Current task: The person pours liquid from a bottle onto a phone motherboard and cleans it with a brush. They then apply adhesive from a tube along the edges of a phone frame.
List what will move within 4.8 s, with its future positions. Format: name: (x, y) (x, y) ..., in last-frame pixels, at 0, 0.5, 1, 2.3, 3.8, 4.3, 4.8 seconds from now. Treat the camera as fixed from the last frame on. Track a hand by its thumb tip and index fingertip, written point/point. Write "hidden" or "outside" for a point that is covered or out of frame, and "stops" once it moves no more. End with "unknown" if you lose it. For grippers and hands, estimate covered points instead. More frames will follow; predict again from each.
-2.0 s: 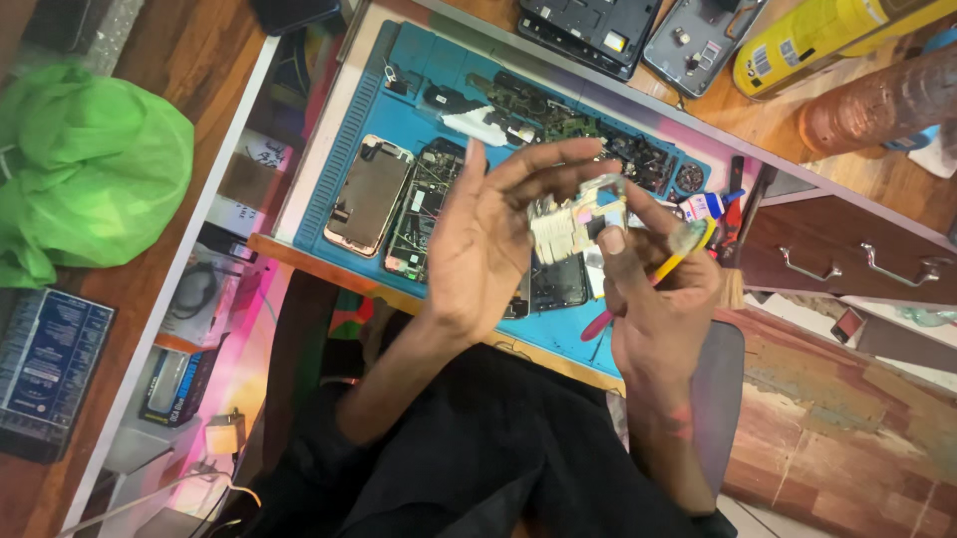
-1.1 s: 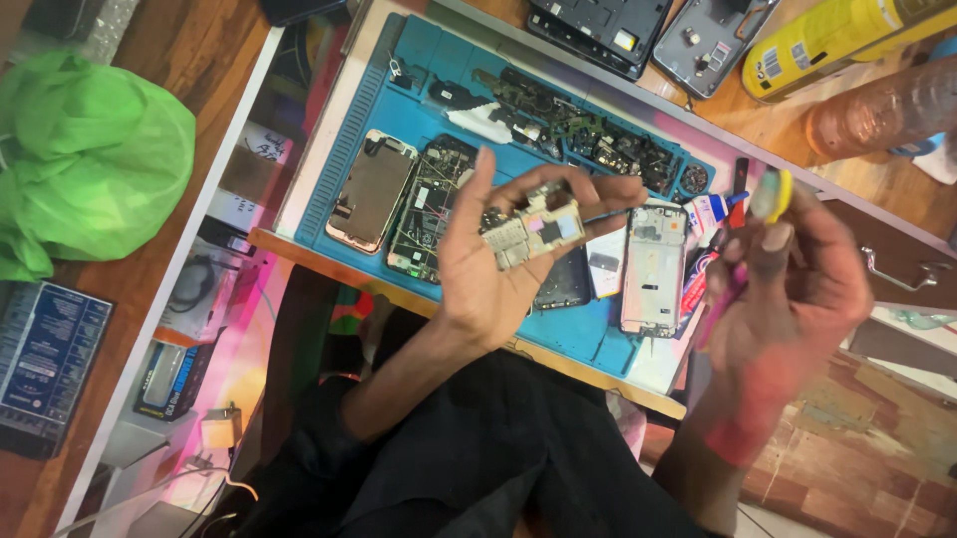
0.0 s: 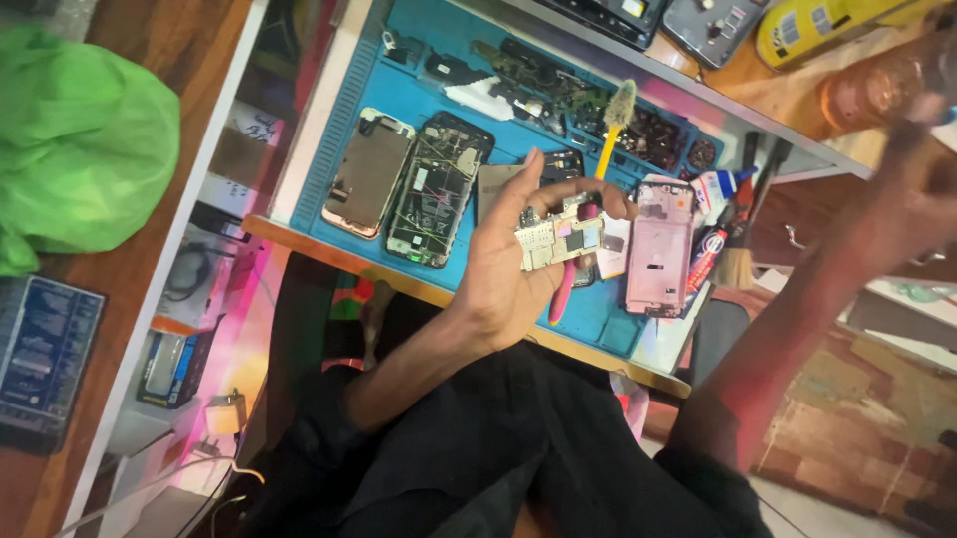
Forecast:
phone motherboard: (561, 235) (557, 235) (560, 255) (559, 255) (556, 247) (547, 246) (556, 249)
yellow and pink toothbrush: (591, 203) (593, 205) (596, 222) (584, 198) (578, 188) (568, 186) (577, 185)
clear orange plastic bottle: (888, 87) (904, 107) (830, 88) (772, 108) hidden hidden (838, 93)
left hand: (521, 153)/(611, 214) (516, 156)/(609, 203) (515, 172)/(609, 216) (508, 173)/(609, 195) (502, 169)/(597, 189) (494, 170)/(592, 190) (506, 172)/(597, 197)
right hand: (916, 108)/(953, 107) (900, 104)/(939, 100) (857, 126)/(905, 58) (794, 114)/(855, 57) unknown

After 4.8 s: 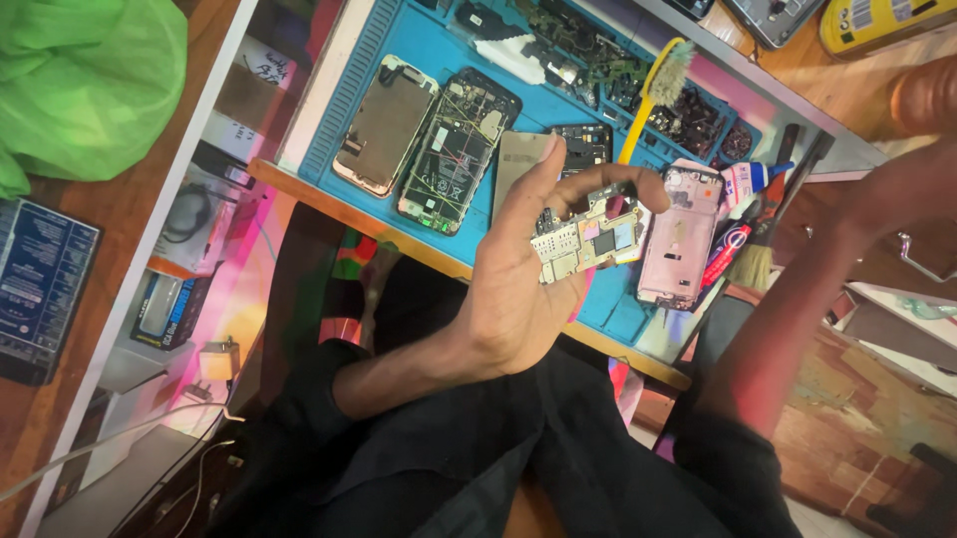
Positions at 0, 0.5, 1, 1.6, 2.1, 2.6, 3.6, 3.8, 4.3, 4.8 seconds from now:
phone motherboard: (586, 238) (596, 241) (590, 232) (590, 223) (591, 219) (588, 222) (588, 219) (588, 223) (592, 229) (562, 198)
yellow and pink toothbrush: (619, 170) (634, 172) (631, 169) (625, 155) (617, 153) (620, 153) (618, 148) (624, 150) (638, 158) (700, 221)
left hand: (543, 147)/(638, 186) (547, 156)/(619, 164) (538, 147)/(646, 173) (545, 153)/(644, 195) (547, 155)/(640, 187) (545, 151)/(640, 189) (539, 150)/(636, 175) (533, 144)/(639, 183) (533, 143)/(643, 176) (498, 116)/(603, 180)
right hand: (929, 79)/outside (659, 193)/(612, 158) (644, 241)/(633, 205) (624, 224)/(644, 205) (620, 225)/(641, 207) (622, 219)/(638, 201) (636, 213)/(637, 219) (653, 215)/(648, 216) (686, 207)/(670, 191) (701, 245)/(697, 202)

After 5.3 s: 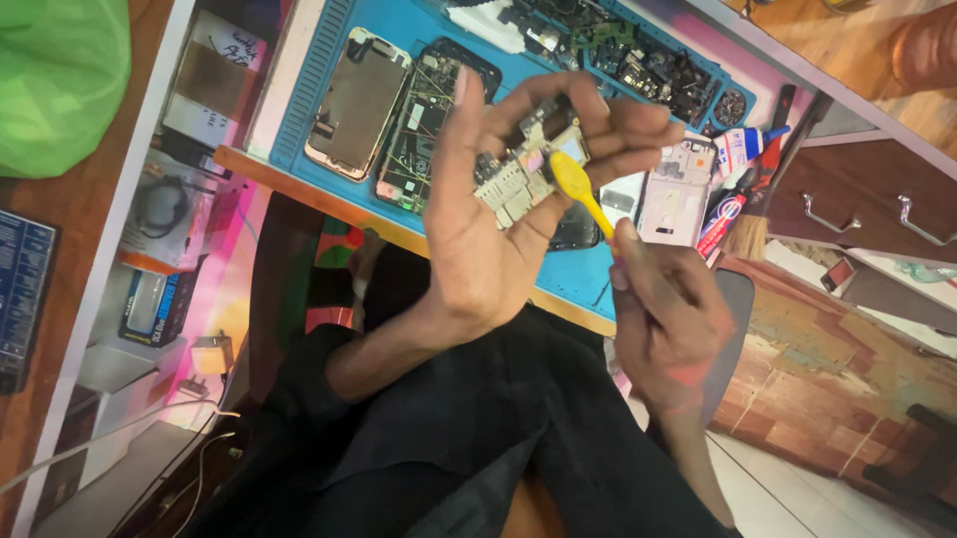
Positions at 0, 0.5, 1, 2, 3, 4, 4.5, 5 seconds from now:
phone motherboard: (528, 170) (497, 151) (530, 155) (531, 165) (524, 159) (518, 138) (505, 134) (514, 143)
yellow and pink toothbrush: (618, 247) (588, 262) (643, 248) (633, 246) (705, 256) (550, 261) (572, 233) (567, 232)
left hand: (453, 84)/(579, 148) (414, 68)/(547, 133) (434, 61)/(575, 142) (464, 74)/(595, 148) (417, 59)/(571, 160) (462, 56)/(576, 112) (453, 56)/(546, 111) (457, 84)/(538, 129)
right hand: (617, 266)/(624, 227) (601, 277)/(590, 235) (642, 257)/(649, 215) (649, 272)/(636, 227) (695, 278)/(722, 228) (579, 273)/(556, 237) (579, 252)/(561, 202) (576, 253)/(558, 209)

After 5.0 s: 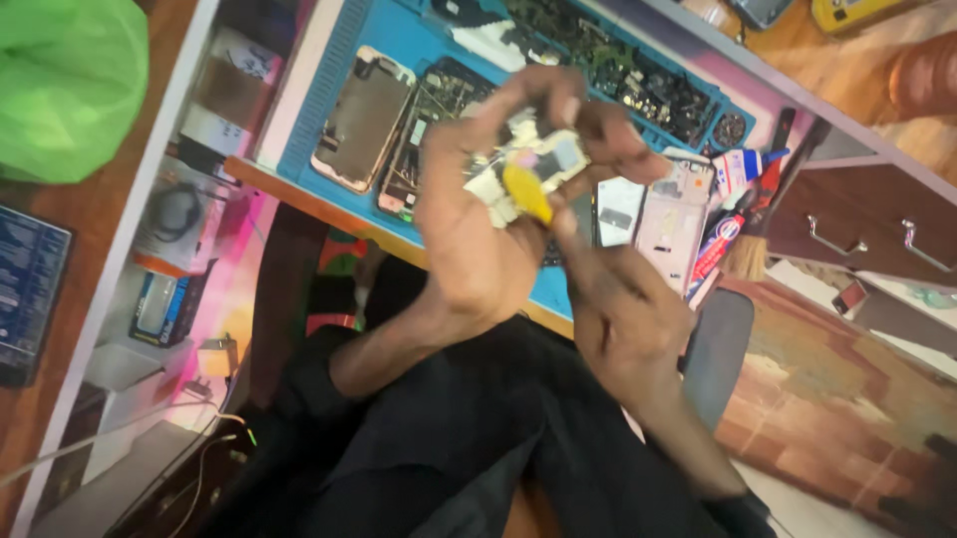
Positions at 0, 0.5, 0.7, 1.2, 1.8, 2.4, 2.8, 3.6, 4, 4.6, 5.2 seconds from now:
phone motherboard: (523, 167) (530, 182) (530, 186) (508, 169) (545, 189) (523, 184) (527, 172) (524, 200) (548, 216) (539, 209) (549, 206)
yellow and pink toothbrush: (573, 251) (583, 249) (593, 255) (576, 279) (590, 231) (585, 219) (543, 250) (726, 202) (576, 242) (554, 241) (568, 240)
left hand: (472, 114)/(546, 155) (484, 126)/(552, 166) (481, 128)/(549, 170) (461, 106)/(541, 157) (495, 112)/(590, 155) (464, 97)/(580, 149) (445, 97)/(570, 149) (484, 130)/(586, 156) (520, 153)/(595, 185) (499, 133)/(584, 183) (488, 124)/(605, 181)
right hand: (581, 271)/(565, 229) (593, 276)/(575, 232) (598, 273)/(581, 232) (576, 284)/(555, 252) (584, 264)/(570, 228) (580, 259)/(563, 211) (548, 272)/(532, 224) (685, 230)/(715, 174) (668, 269)/(692, 220) (690, 262)/(705, 254) (646, 314)/(661, 315)

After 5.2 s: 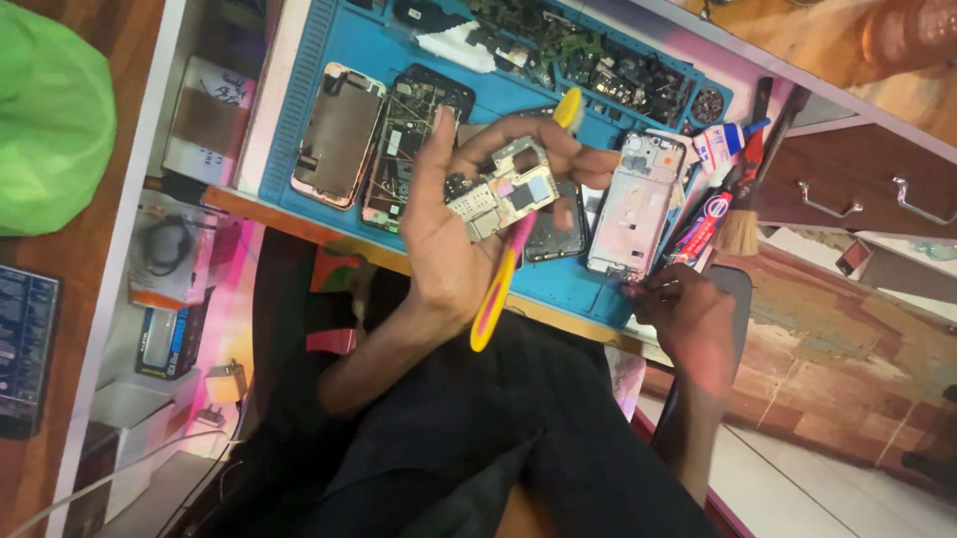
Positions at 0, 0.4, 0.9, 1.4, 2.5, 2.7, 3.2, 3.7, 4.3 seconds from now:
phone motherboard: (502, 191) (509, 203) (531, 209) stops
yellow and pink toothbrush: (525, 224) (535, 232) (555, 237) (565, 243) (555, 232) (552, 229) (544, 210) (523, 190) (530, 198)
small precision screwdriver: hidden hidden hidden hidden (701, 266) (620, 264) (619, 274) (609, 269) (619, 272)
left hand: (430, 113)/(557, 160) (426, 106)/(577, 169) (447, 114)/(581, 181) (464, 125)/(597, 188) (457, 123)/(589, 197) (448, 130)/(579, 205) (443, 143)/(580, 201) (472, 155)/(573, 196) (489, 153)/(570, 201)
right hand: (631, 290)/(648, 291) (646, 290)/(649, 289) (631, 289)/(649, 288) (612, 295)/(642, 294) (687, 269)/(670, 264) (591, 283)/(606, 247) (585, 263)/(608, 239) (579, 239)/(580, 241) (582, 238)/(587, 235)

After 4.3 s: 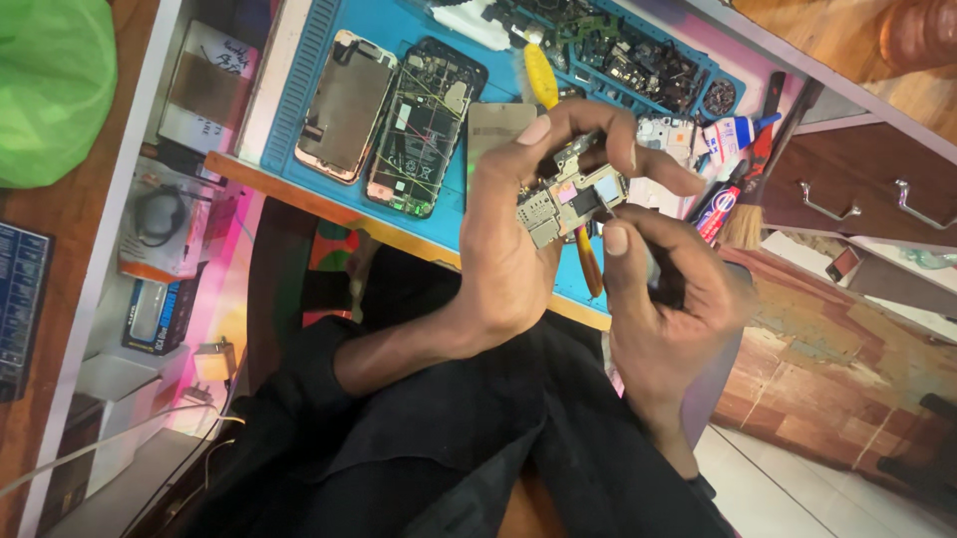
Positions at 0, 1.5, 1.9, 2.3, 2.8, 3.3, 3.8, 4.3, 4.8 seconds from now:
phone motherboard: (570, 196) (565, 198) (565, 198) (562, 200) (583, 190) (581, 199) (564, 218) (547, 213) (567, 206)
yellow and pink toothbrush: (568, 176) (565, 168) (567, 168) (567, 174) (560, 172) (559, 177) (559, 198) (549, 204) (529, 189)
small precision screwdriver: (646, 262) (629, 253) (626, 253) (625, 248) (622, 241) (614, 238) (638, 247) (664, 258) (682, 245)
left hand: (530, 125)/(609, 181) (532, 151)/(599, 178) (534, 159)/(604, 179) (536, 147)/(598, 193) (572, 128)/(618, 177) (582, 149)/(606, 202) (554, 121)/(579, 151) (564, 176)/(587, 153) (560, 137)/(636, 170)
right hand: (611, 224)/(615, 222) (602, 209)/(595, 211) (598, 208)/(605, 200) (589, 210)/(611, 194) (601, 200)/(594, 230) (587, 220)/(600, 212) (602, 283)/(615, 233) (641, 247)/(653, 236) (628, 207)/(657, 200)

